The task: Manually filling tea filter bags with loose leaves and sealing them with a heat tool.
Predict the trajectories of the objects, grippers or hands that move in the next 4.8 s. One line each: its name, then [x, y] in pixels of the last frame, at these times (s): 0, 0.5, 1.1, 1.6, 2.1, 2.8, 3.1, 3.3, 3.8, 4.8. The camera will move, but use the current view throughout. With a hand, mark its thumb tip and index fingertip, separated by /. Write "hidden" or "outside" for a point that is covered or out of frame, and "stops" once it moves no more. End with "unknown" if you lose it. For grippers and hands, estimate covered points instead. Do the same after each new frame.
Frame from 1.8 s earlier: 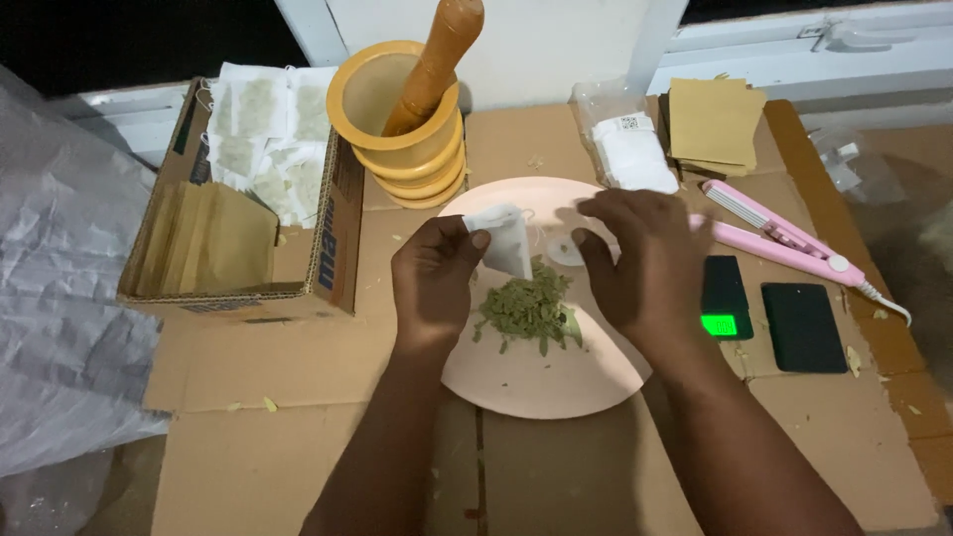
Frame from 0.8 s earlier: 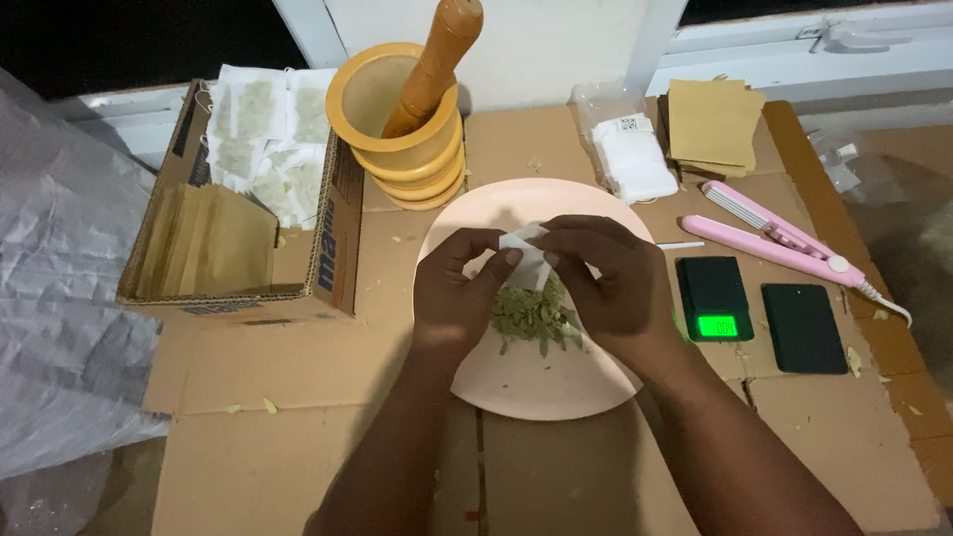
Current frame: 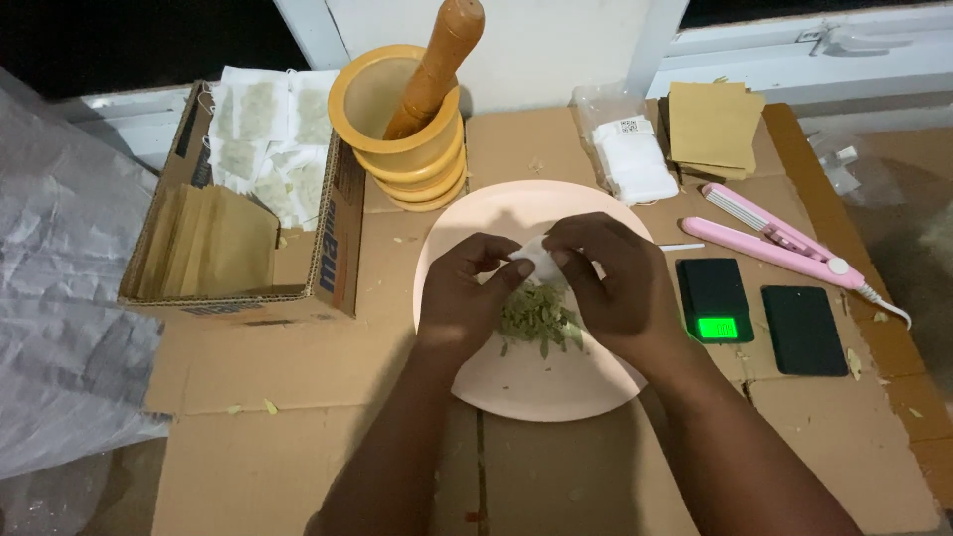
white tea filter bag with leaves: [539, 264] [547, 264] [546, 257] [543, 259] [551, 259] [553, 265] [556, 264] [556, 264] [556, 263] [739, 270]
left hand: [522, 258]/[518, 253] [517, 253]/[518, 242] [526, 259]/[525, 242] [535, 270]/[537, 251] [543, 279]/[539, 261] [546, 290]/[542, 272] [542, 289]/[541, 273] [544, 292]/[543, 275] [546, 290]/[544, 273] [522, 261]/[519, 250]
right hand: [565, 241]/[551, 244] [573, 240]/[564, 233] [582, 241]/[573, 236] [582, 239]/[573, 237] [573, 250]/[577, 214] [575, 255]/[574, 228] [571, 257]/[573, 228] [577, 260]/[578, 230] [578, 259]/[581, 231] [768, 248]/[769, 232]

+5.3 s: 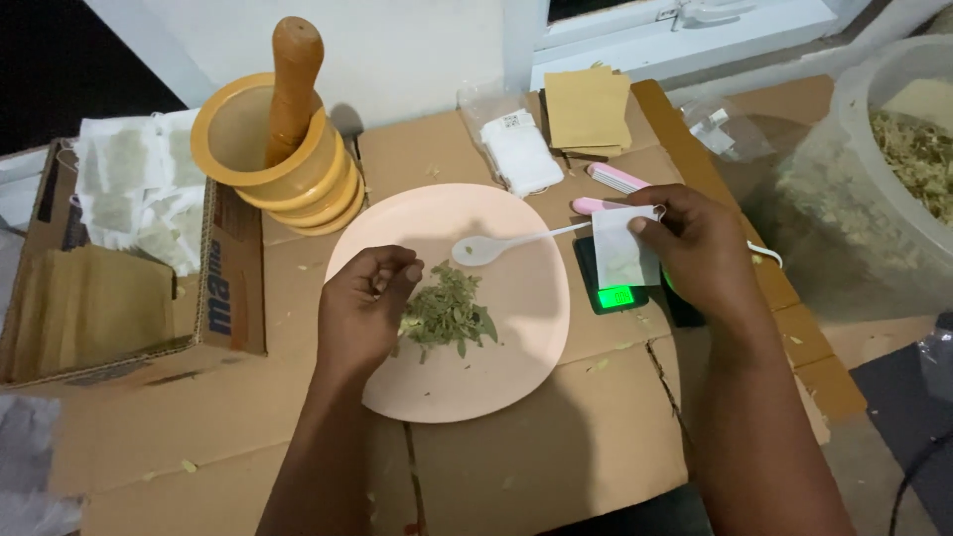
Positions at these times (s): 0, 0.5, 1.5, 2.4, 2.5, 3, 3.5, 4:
right hand: [630, 224]/[624, 200] [639, 228]/[638, 203] [651, 198]/[660, 181] [655, 199]/[664, 187] [656, 196]/[665, 184] [653, 200]/[659, 186] [645, 208]/[650, 196] [637, 220]/[641, 205]

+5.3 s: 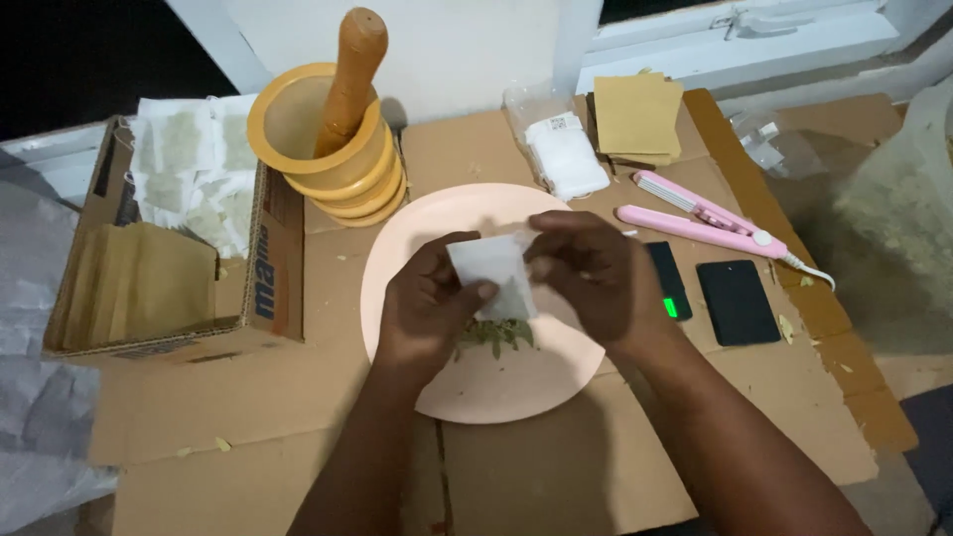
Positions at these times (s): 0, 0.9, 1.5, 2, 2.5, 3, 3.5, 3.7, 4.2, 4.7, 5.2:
white tea filter bag with leaves: [493, 277] [376, 228] [399, 238] [409, 243] [412, 245] [415, 244] stops
pale pink plate: [485, 302] [470, 321] [452, 330] stops
white plastic spoon: [628, 232] [628, 232] [511, 263] [517, 291] stops
left hand: [490, 287]/[474, 240] [381, 238]/[346, 205] [400, 246]/[370, 203] [408, 253]/[386, 212] [413, 255]/[393, 217] [415, 255]/[396, 215] [416, 257]/[396, 217] stops
right hand: [524, 269]/[534, 224] [573, 301]/[567, 254] [564, 270]/[554, 238] [639, 250]/[619, 237] [662, 317]/[655, 267] [698, 321]/[677, 296] [679, 320]/[670, 274] [673, 315]/[654, 277] [673, 308]/[658, 276] [699, 287]/[688, 286] [692, 304]/[683, 291]

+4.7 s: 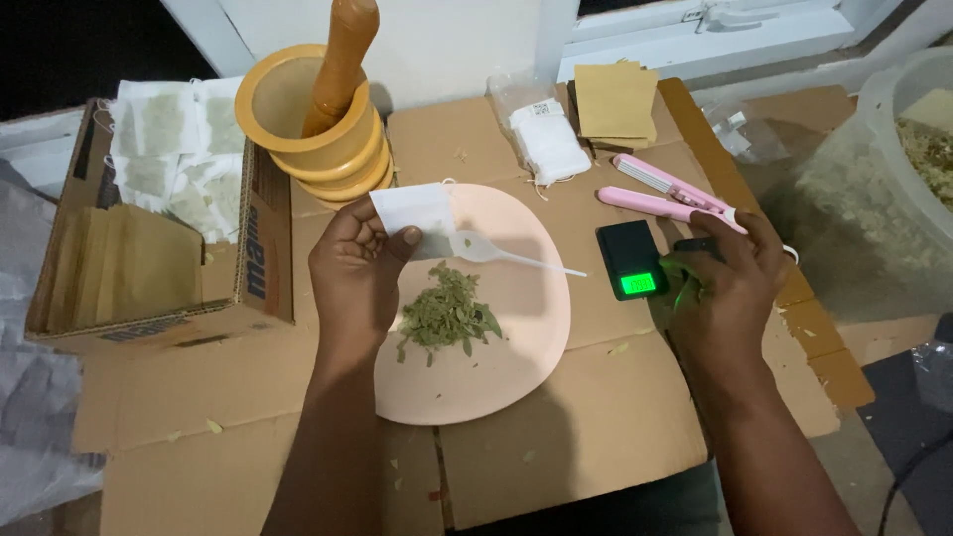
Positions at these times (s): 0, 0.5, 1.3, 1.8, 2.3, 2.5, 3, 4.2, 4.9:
white tea filter bag with leaves: [414, 222] [414, 222] [420, 224] [479, 249] [586, 219] [638, 206] [634, 229] stops
left hand: [415, 231]/[394, 192] [415, 231]/[397, 193] [421, 235]/[403, 199] [472, 256]/[457, 228] [490, 261]/[483, 235] [475, 251]/[471, 231] [476, 251]/[474, 231] stops
right hand: [678, 257]/[668, 256] [672, 275]/[663, 263] [658, 264]/[674, 246] [584, 264]/[589, 221] [623, 207]/[639, 162] [673, 191]/[692, 149] [659, 212]/[666, 177] [704, 200]/[711, 172] [702, 201]/[707, 175]

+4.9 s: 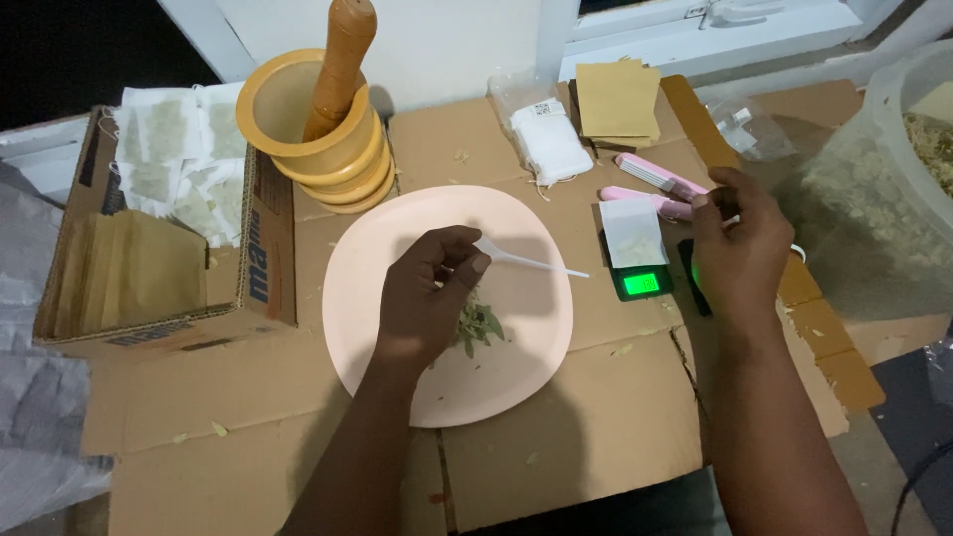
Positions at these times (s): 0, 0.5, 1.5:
right hand: [704, 201]/[710, 175] [685, 206]/[693, 178] [661, 217]/[665, 187]

